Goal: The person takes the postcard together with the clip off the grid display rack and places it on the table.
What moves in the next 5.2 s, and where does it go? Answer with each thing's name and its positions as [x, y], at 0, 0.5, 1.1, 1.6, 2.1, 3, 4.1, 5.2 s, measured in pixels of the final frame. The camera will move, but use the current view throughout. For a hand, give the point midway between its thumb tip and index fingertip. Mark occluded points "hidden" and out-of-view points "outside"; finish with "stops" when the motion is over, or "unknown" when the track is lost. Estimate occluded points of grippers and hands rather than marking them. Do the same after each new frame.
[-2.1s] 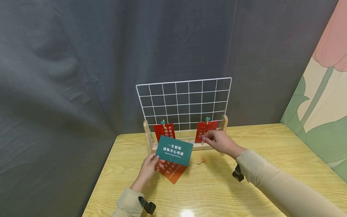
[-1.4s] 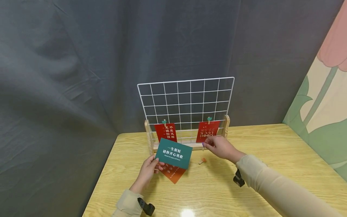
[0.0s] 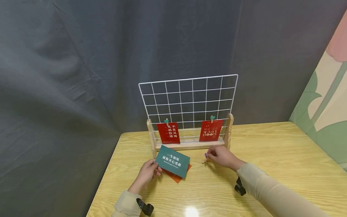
dark green postcard: [173, 162] [173, 164] [173, 166] [174, 167] stops
wooden clip with purple heart: [207, 157] [207, 160] [206, 163] [207, 164] stops
left hand: [163, 163] [163, 165] [163, 168] [163, 169] [163, 170] [163, 169] [164, 152] [165, 140]
right hand: [211, 156] [212, 160] [212, 163] [212, 164] [212, 165] [212, 166] [198, 145] [182, 129]

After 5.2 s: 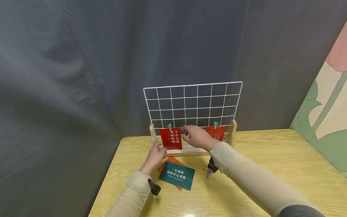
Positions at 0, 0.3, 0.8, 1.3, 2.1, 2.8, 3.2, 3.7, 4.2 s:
right hand: [185, 134] [183, 128] [179, 126] [177, 125] [175, 128] stops

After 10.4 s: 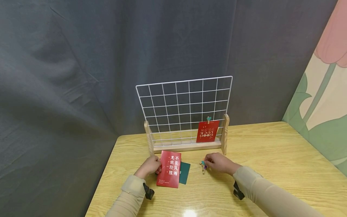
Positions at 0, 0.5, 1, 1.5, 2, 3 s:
red postcard with Chinese text: [169, 169] [170, 170] [171, 172] [175, 177] stops
left hand: [165, 165] [165, 164] [165, 166] [171, 159] [182, 146] [200, 139]
right hand: [208, 164] [209, 166] [210, 167] [212, 159] [214, 138] [214, 121]

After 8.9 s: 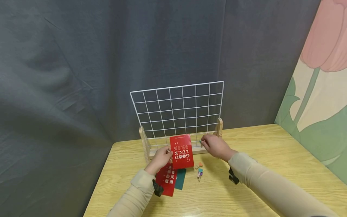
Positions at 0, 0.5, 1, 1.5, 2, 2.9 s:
red GOOD LUCK postcard: [182, 152] [180, 157] [178, 161] [176, 163] [175, 166] [173, 172]
wooden clip with green heart: [201, 143] [199, 150] [199, 155] [198, 157] [197, 161] [197, 167]
left hand: [176, 154] [174, 157] [172, 162] [170, 163] [169, 166] [168, 173]
right hand: [205, 143] [204, 150] [204, 155] [203, 158] [201, 161] [202, 168]

